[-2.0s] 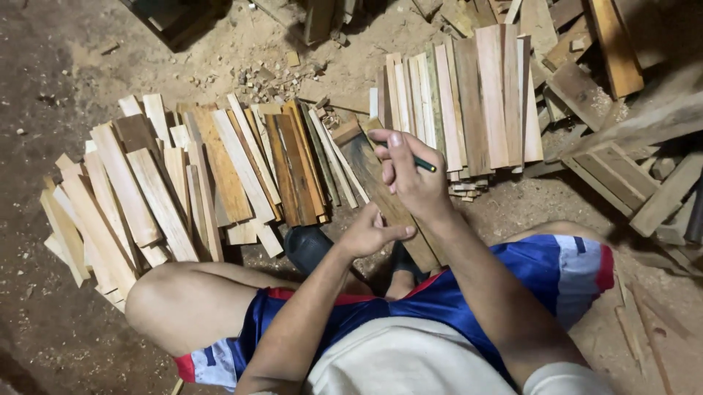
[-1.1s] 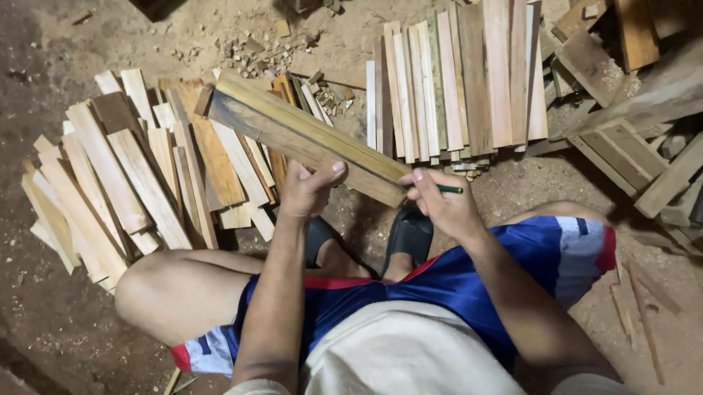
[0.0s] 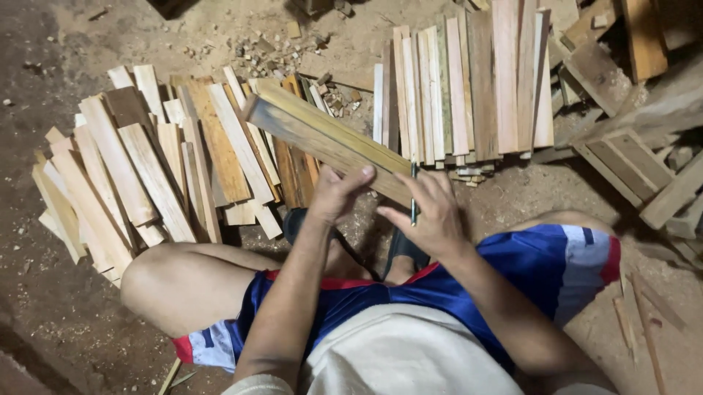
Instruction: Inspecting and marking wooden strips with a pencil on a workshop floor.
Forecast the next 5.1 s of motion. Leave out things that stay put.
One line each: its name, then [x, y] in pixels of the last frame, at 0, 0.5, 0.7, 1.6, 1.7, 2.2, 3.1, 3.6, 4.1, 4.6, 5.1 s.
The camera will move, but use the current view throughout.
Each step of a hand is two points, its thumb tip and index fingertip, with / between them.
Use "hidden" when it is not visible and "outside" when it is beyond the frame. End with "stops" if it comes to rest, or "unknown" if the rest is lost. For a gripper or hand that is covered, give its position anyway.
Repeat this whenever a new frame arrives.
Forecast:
green pencil: [414, 193] [412, 206] [412, 206] [420, 207] [419, 208] [419, 209] [406, 163] [422, 188] [439, 191] [450, 192] [434, 184]
gray-brown wooden template with end block: [332, 154] [344, 164] [344, 165] [333, 163] [333, 164] [333, 159] [367, 178] [333, 168] [305, 152] [301, 149] [343, 160]
wide yellow-green wooden strip: [338, 133] [357, 139] [358, 141] [351, 138] [351, 138] [354, 135] [376, 140] [345, 136] [325, 127] [318, 128] [367, 142]
left hand: [369, 171]/[362, 157] [379, 188]/[377, 161] [379, 189]/[376, 162] [367, 180]/[363, 156] [367, 179]/[363, 156] [368, 178]/[366, 156] [404, 211]/[405, 187] [373, 194]/[372, 173] [343, 173]/[335, 149] [332, 163]/[321, 140] [368, 173]/[363, 150]
right hand: [384, 206]/[397, 176] [384, 213]/[396, 189] [384, 213]/[397, 192] [392, 211]/[402, 191] [391, 212]/[402, 192] [389, 212]/[403, 192] [382, 140]/[362, 134] [397, 171]/[382, 180] [418, 176]/[404, 184] [430, 176]/[421, 176] [405, 175]/[410, 167]

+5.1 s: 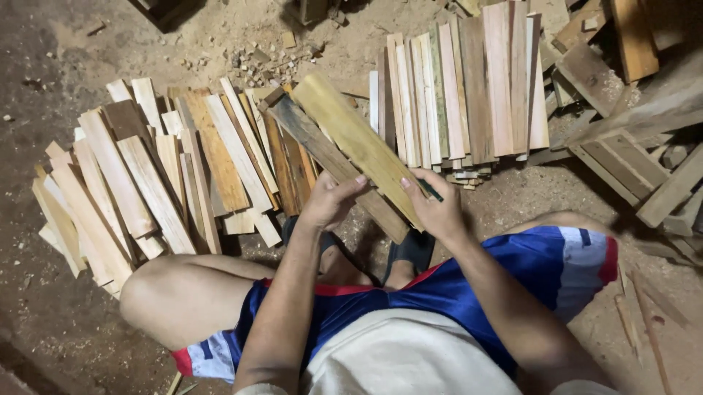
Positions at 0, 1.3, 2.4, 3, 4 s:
green pencil: [428, 190] hidden [376, 178] [383, 171] [430, 151]
gray-brown wooden template with end block: [338, 168] [451, 125] [334, 143] [347, 118] [413, 97]
wide yellow-green wooden strip: [361, 150] [543, 55] [515, 82] stops
orange-brown wooden strip: [290, 167] [290, 167] [281, 147] [293, 126] [330, 142]
left hand: [363, 181]/[357, 158] [458, 121]/[461, 115] [309, 195]/[296, 188] [297, 150]/[322, 143] [332, 172]/[330, 155]
right hand: [399, 181]/[404, 173] [520, 104]/[563, 91] [351, 191]/[362, 171] [361, 174]/[372, 158] [407, 149]/[425, 135]

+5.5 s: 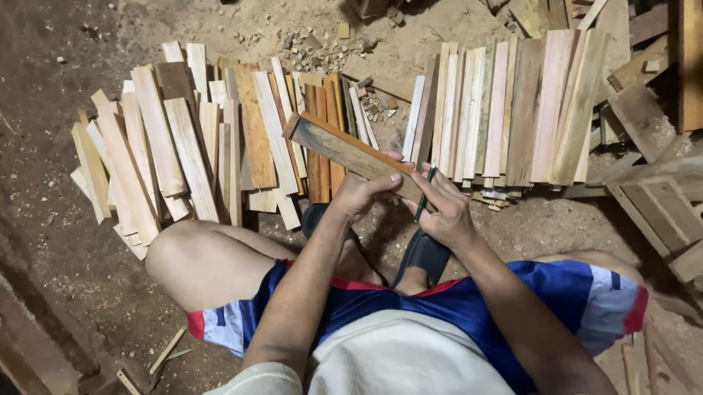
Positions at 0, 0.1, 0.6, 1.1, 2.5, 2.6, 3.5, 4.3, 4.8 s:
green pencil: [425, 192] [426, 193] [420, 167] [435, 174] [426, 159] [436, 169] [440, 203] [450, 204] [475, 204]
gray-brown wooden template with end block: [355, 160] [356, 161] [384, 180] [380, 174] [384, 175] [376, 165] [368, 165] [361, 167] [371, 171]
orange-brown wooden strip: [358, 144] [360, 145] [375, 147] [378, 147] [377, 142] [377, 143] [378, 146] [369, 146] [382, 153]
left hand: [401, 176]/[397, 155] [401, 177]/[397, 155] [413, 213]/[410, 192] [419, 209]/[421, 188] [425, 223]/[427, 198] [416, 209]/[418, 190] [417, 192]/[419, 157] [400, 178]/[399, 145] [419, 192]/[417, 156]
right hand: [406, 198]/[412, 176] [405, 199]/[413, 176] [403, 142]/[386, 139] [415, 156]/[398, 160] [403, 136]/[384, 137] [412, 150]/[395, 152] [415, 209]/[425, 189] [423, 207]/[435, 187] [462, 190]/[456, 174]

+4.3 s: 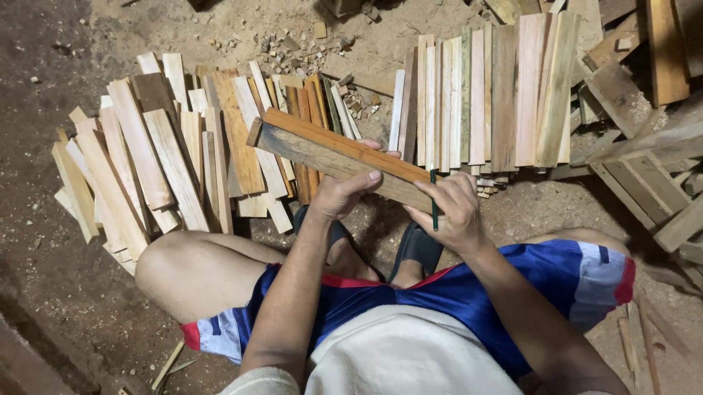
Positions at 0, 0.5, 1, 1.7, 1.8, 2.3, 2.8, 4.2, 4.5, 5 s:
green pencil: [434, 197] [457, 195] [425, 186] [457, 192] [468, 194] [400, 160] [437, 181] [481, 146] [446, 158] [394, 176]
gray-brown wooden template with end block: [342, 168] [352, 171] [360, 182] [322, 161] [325, 164] [359, 174] [360, 165] [425, 135] [366, 125] [353, 134]
orange-brown wooden strip: [347, 146] [361, 152] [360, 154] [336, 141] [337, 145] [353, 140] [360, 138] [487, 100] stops
left hand: [380, 176]/[377, 143] [400, 188]/[396, 152] [394, 205]/[397, 183] [366, 171]/[361, 136] [368, 174]/[362, 137] [396, 208]/[396, 183] [393, 190]/[391, 164] [428, 146]/[425, 134] [377, 142]/[372, 129] [296, 179]/[279, 178]
right hand: [408, 202]/[417, 181] [443, 182]/[436, 167] [401, 169]/[385, 177] [443, 177]/[427, 184] [451, 181]/[437, 186] [374, 140]/[357, 144] [414, 167]/[410, 159] [471, 132]/[473, 129] [385, 187]/[401, 161] [365, 184]/[378, 166]

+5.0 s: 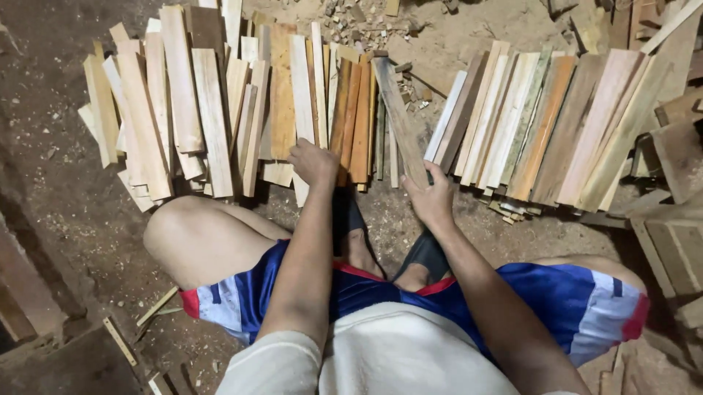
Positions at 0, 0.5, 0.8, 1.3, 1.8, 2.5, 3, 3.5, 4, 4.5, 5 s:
green pencil: [429, 178] [433, 181] [449, 172] [479, 183] [482, 178] [478, 189] [509, 184] [457, 203] [454, 200] stops
gray-brown wooden template with end block: [401, 123] [404, 129] [433, 102] [467, 98] [455, 93] [454, 109] [500, 110] [410, 130] [397, 144] stops
pale cream wooden strip: [302, 97] [311, 89] [374, 100] [418, 159] [441, 192] [413, 153] [399, 143] [392, 129] [410, 131] stops
left hand: [325, 152]/[308, 147] [322, 144]/[313, 139] [404, 160]/[390, 142] [429, 175]/[417, 161] [439, 211]/[434, 192] [419, 164]/[408, 156] [404, 152]/[393, 142] [422, 165]/[416, 141] [425, 172]/[421, 140] stops
right hand: [398, 178]/[416, 163] [401, 182]/[420, 166] [418, 167]/[441, 151] [442, 179]/[472, 157] [450, 177]/[475, 149] [441, 189]/[468, 163] [483, 181]/[507, 157] [428, 200]/[451, 173] [431, 202]/[445, 182] stops

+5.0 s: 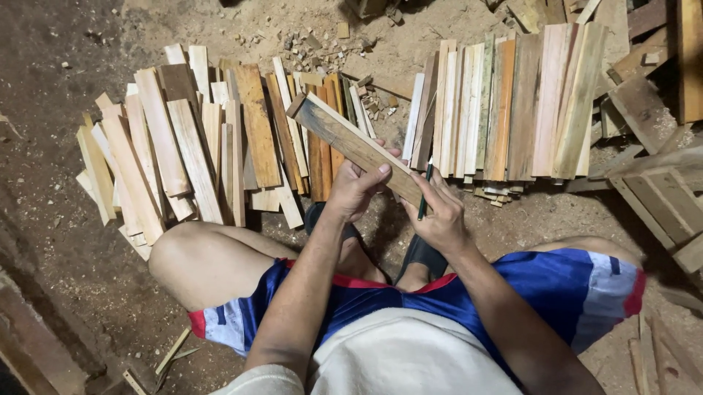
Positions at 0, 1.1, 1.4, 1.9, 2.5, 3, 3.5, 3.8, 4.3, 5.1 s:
green pencil: [425, 190] [426, 190] [425, 193] [435, 189] [434, 159] [445, 151] [453, 192] [457, 195] [432, 190] [430, 203]
gray-brown wooden template with end block: [358, 150] [353, 152] [354, 152] [358, 151] [402, 183] [405, 178] [359, 153] [339, 146] [356, 146] [359, 161]
pale cream wooden strip: [362, 134] [357, 137] [358, 137] [366, 135] [390, 126] [394, 119] [362, 138] [346, 130] [362, 132] [368, 139]
left hand: [390, 167]/[383, 141] [377, 164]/[369, 139] [377, 165]/[369, 139] [400, 172]/[394, 159] [428, 221]/[428, 210] [431, 217]/[431, 200] [400, 179]/[396, 167] [379, 166]/[371, 148] [399, 173]/[392, 140] [402, 186]/[398, 142]
right hand: [406, 197]/[412, 177] [405, 195]/[413, 177] [405, 198]/[413, 179] [407, 188]/[410, 177] [426, 130]/[399, 130] [427, 117]/[405, 120] [436, 173]/[422, 180] [443, 173]/[427, 184] [409, 197]/[418, 173] [404, 209]/[414, 187]

